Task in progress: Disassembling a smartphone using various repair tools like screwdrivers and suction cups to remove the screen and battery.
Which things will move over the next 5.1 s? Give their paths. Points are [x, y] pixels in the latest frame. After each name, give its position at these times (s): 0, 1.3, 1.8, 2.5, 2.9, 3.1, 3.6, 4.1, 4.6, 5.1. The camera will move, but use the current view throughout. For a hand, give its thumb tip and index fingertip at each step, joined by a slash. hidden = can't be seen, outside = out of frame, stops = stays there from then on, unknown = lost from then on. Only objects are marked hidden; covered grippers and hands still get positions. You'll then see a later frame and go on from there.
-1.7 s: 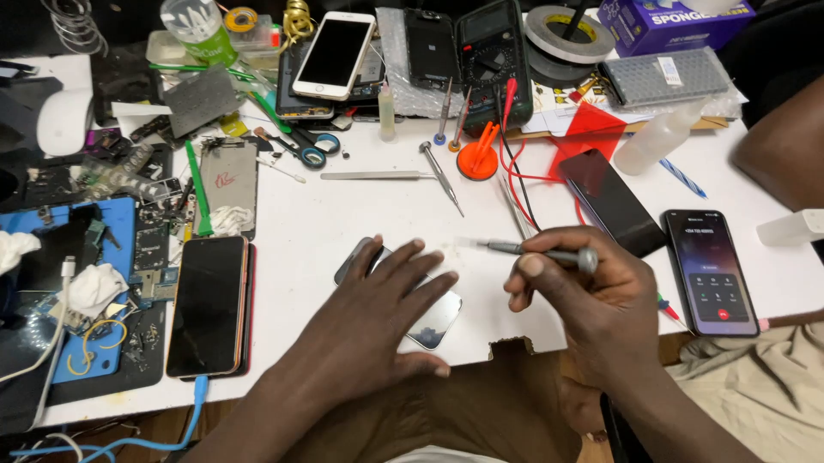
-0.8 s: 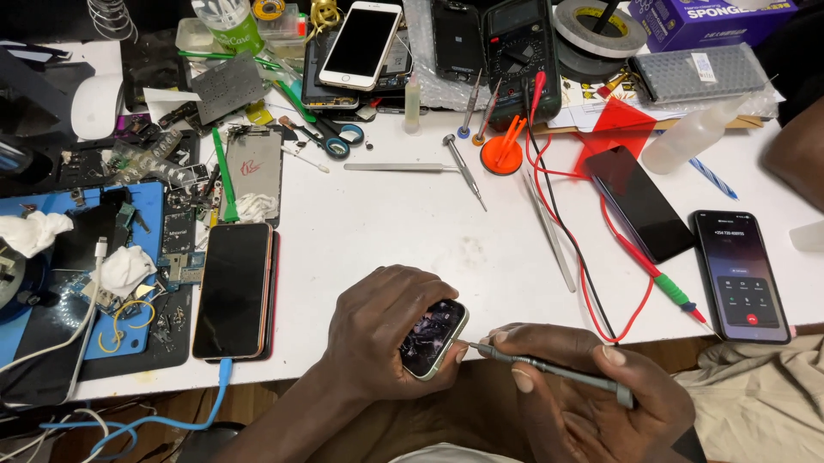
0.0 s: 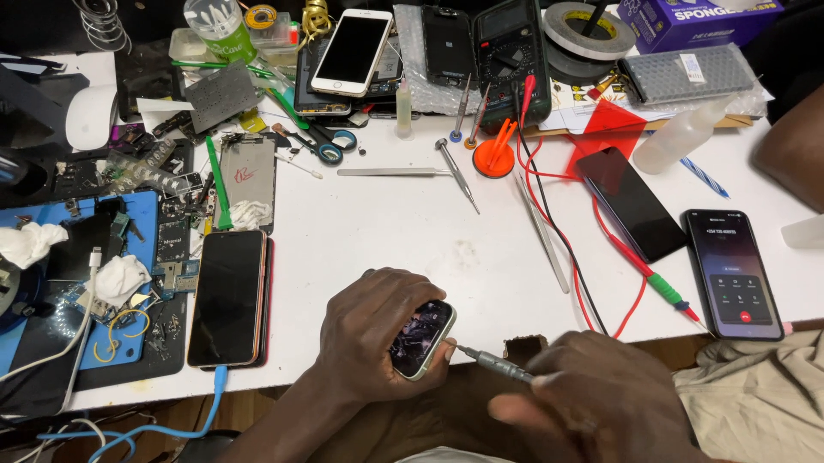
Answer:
smartphone with pale green frame: [415, 337] [402, 228] [398, 239] [398, 248] [400, 252] [410, 252] [413, 256] [414, 257] [426, 262] [423, 257]
grey precision screwdriver: [515, 372] [462, 332] [471, 269] [470, 275] [475, 279] [493, 293] [486, 294] [480, 295] [501, 333] [515, 298]
left hand: [453, 335]/[439, 299] [358, 202]/[438, 193] [359, 215]/[423, 196] [358, 225]/[429, 219] [361, 227]/[433, 223] [374, 227]/[450, 231] [379, 229]/[452, 236] [379, 227]/[456, 237] [400, 241]/[445, 217] [390, 233]/[442, 224]
right hand: [494, 394]/[538, 407] [435, 272]/[427, 276] [464, 271]/[453, 263] [462, 283]/[447, 273] [459, 290]/[449, 280] [451, 300]/[447, 298] [456, 297]/[441, 299] [454, 300]/[436, 303] [467, 316]/[430, 281] [482, 281]/[455, 255]

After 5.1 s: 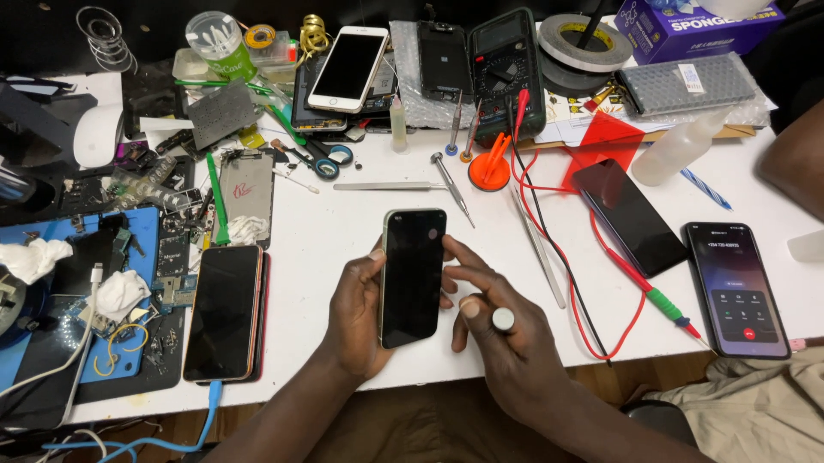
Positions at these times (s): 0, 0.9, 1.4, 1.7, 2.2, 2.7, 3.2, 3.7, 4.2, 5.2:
smartphone with pale green frame: [413, 277] [427, 304] [414, 354] [394, 318] [388, 308] [387, 305] stops
grey precision screwdriver: [502, 322] [505, 394] [505, 405] [590, 397] [511, 328] [494, 330] [491, 337] [491, 322] stops
left hand: [381, 253]/[434, 243] [389, 276]/[371, 234] [456, 378]/[470, 299] [420, 309]/[425, 286] [429, 293]/[420, 281] [427, 291]/[418, 277] stops
right hand: [468, 305]/[444, 277] [472, 346]/[456, 330] [464, 355]/[452, 333] [557, 384]/[539, 338] [480, 333]/[543, 313] [477, 341]/[508, 327] [471, 338]/[508, 356] [497, 326]/[500, 321] [474, 334]/[498, 318] [460, 347]/[510, 328]

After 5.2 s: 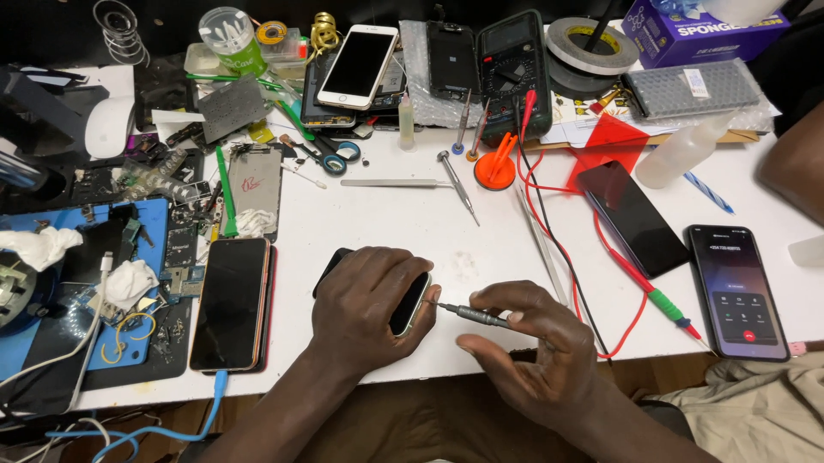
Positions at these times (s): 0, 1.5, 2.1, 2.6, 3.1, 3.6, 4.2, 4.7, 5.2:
smartphone with pale green frame: [393, 296] [371, 294] [376, 292] [377, 293] [367, 264] [385, 255] [372, 260] [375, 259] [373, 301]
grey precision screwdriver: [500, 322] [460, 328] hidden hidden hidden hidden hidden hidden [481, 325]
left hand: [434, 283]/[425, 269] [427, 295]/[430, 280] [428, 305]/[436, 276] [426, 304]/[420, 298] [387, 310]/[374, 303] [347, 284]/[342, 270] [427, 314]/[429, 280] [447, 315]/[447, 272] [412, 291]/[405, 271]
right hand: [466, 342]/[518, 323] [442, 310]/[443, 314] [487, 249]/[493, 248] [363, 230]/[375, 223] [106, 352]/[127, 343] [112, 352]/[129, 351] [142, 346]/[136, 350] [119, 341]/[103, 337] [488, 319]/[514, 304]

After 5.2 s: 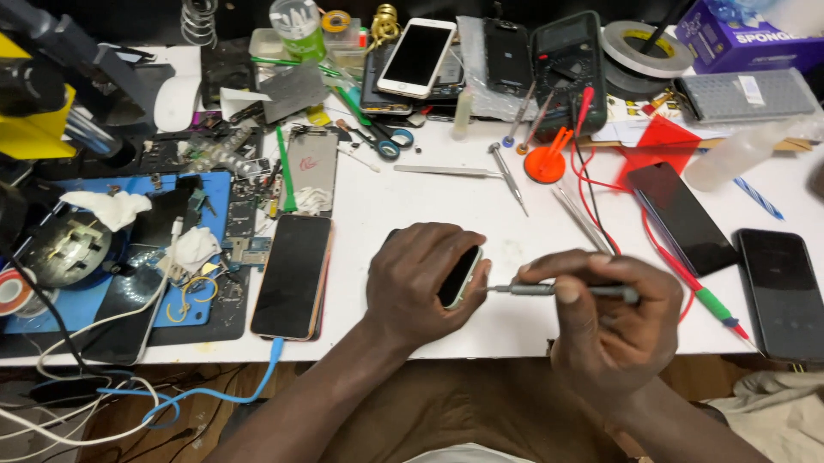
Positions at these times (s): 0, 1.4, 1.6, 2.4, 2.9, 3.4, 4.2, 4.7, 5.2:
smartphone with pale green frame: [447, 270] [453, 266] [455, 270] [451, 263] [453, 267] [456, 270] [430, 266] [417, 268] [428, 247]
grey precision screwdriver: [566, 289] [582, 291] [585, 291] [579, 284] [587, 292] [597, 298] hidden hidden hidden
left hand: [486, 261]/[479, 243] [489, 251]/[486, 238] [490, 255]/[488, 239] [483, 246]/[480, 235] [484, 251]/[482, 238] [489, 257]/[487, 240] [479, 266]/[490, 243] [460, 264]/[466, 244] [489, 295]/[496, 255]
right hand: [574, 284]/[602, 269] [534, 293]/[587, 306] [538, 300]/[581, 301] [541, 290]/[559, 282] [535, 296]/[556, 283] [522, 306]/[569, 283] [506, 290]/[507, 312] [482, 280]/[485, 286] [250, 332]/[251, 328]

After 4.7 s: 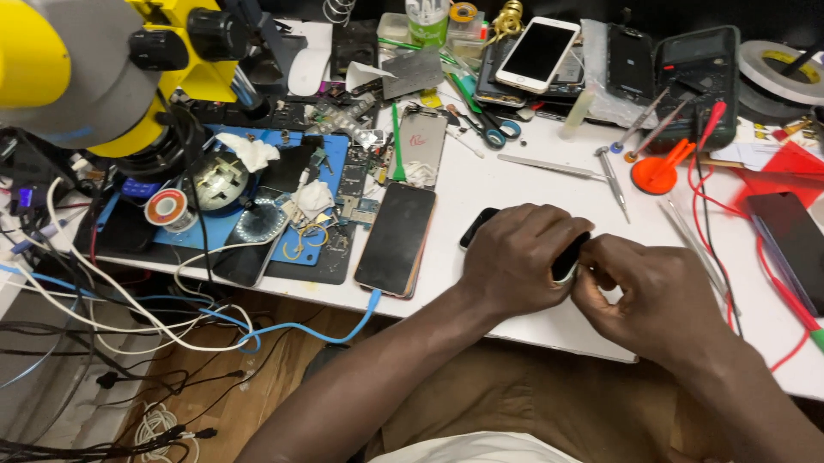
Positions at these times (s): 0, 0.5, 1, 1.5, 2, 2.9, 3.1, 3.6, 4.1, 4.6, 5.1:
smartphone with pale green frame: [528, 244] [521, 235] [516, 235] [521, 238] [542, 261] [546, 214] [546, 215] [607, 284] [607, 297] [590, 287] [607, 292]
grey precision screwdriver: hidden hidden hidden hidden [510, 167] [546, 173] stops
orange suction cup: [655, 174] [655, 174] [655, 174] [655, 174] [655, 174] [699, 181] [672, 215] [659, 241] [617, 224] [598, 260] [603, 274]
left hand: [572, 249]/[587, 229] [576, 293]/[591, 255] [578, 284]/[583, 258] [581, 287]/[586, 257] [603, 299]/[585, 277] [594, 237]/[534, 182] [583, 216]/[554, 199] [620, 205]/[627, 206] [637, 234]/[627, 210] [640, 273]/[633, 220] [681, 293]/[666, 207]
right hand: [588, 270]/[592, 276] [370, 265]/[364, 265] [345, 251]/[330, 250] [352, 239]/[335, 228] [518, 171]/[503, 146] [750, 160]/[759, 132] [723, 183]/[724, 161] [736, 188]/[746, 199] [679, 258]/[664, 224] [669, 328]/[670, 228] [670, 329]/[670, 280]

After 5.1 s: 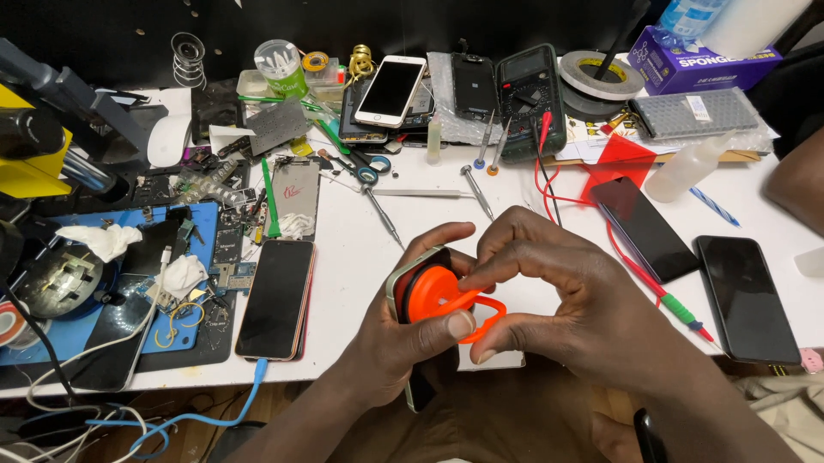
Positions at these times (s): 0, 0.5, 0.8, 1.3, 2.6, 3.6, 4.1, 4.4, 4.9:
smartphone with pale green frame: [420, 324] [425, 288] stops
left hand: [461, 317]/[470, 229] [459, 297]/[456, 259] [445, 296]/[448, 256] [448, 295]/[446, 252] [451, 297]/[442, 251] [456, 298]/[445, 252] stops
right hand: [468, 350]/[462, 303] [444, 335]/[452, 319] [435, 327]/[461, 325] [439, 321]/[468, 325] [439, 315]/[476, 330] stops

